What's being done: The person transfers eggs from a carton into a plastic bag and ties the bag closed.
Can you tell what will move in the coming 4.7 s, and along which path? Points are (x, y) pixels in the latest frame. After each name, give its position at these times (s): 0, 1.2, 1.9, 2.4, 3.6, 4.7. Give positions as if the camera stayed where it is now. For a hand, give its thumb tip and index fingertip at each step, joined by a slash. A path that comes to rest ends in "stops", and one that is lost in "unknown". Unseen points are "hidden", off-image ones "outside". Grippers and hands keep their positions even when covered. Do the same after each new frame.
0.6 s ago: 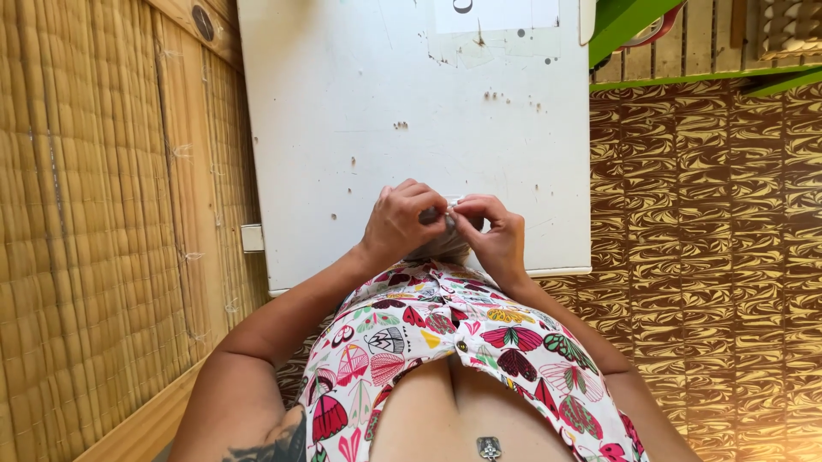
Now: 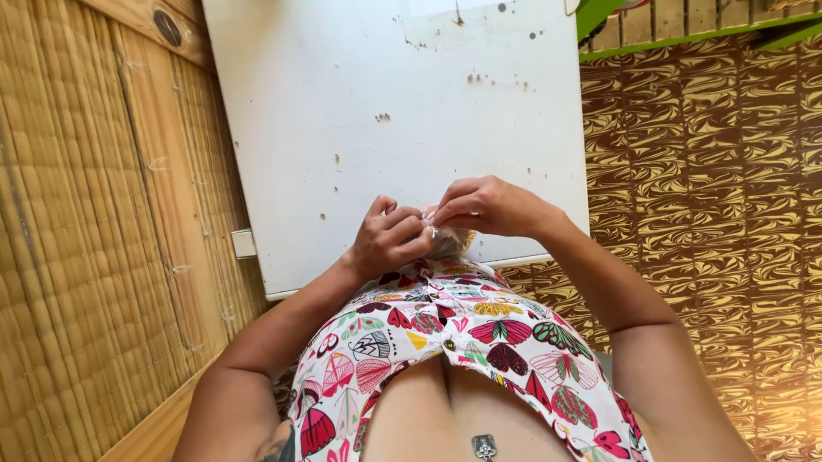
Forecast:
clear plastic bag of eggs: (447, 237) (450, 234) (454, 232) (453, 229) (580, 263) outside
left hand: (434, 233)/(431, 236) (433, 228)/(442, 235) (434, 235)/(442, 238) (431, 239)/(438, 238) (574, 362)/(565, 350) outside
right hand: (445, 223)/(436, 224) (440, 224)/(441, 222) (439, 226)/(439, 225) (444, 219)/(438, 206) (626, 312)/(619, 265) outside

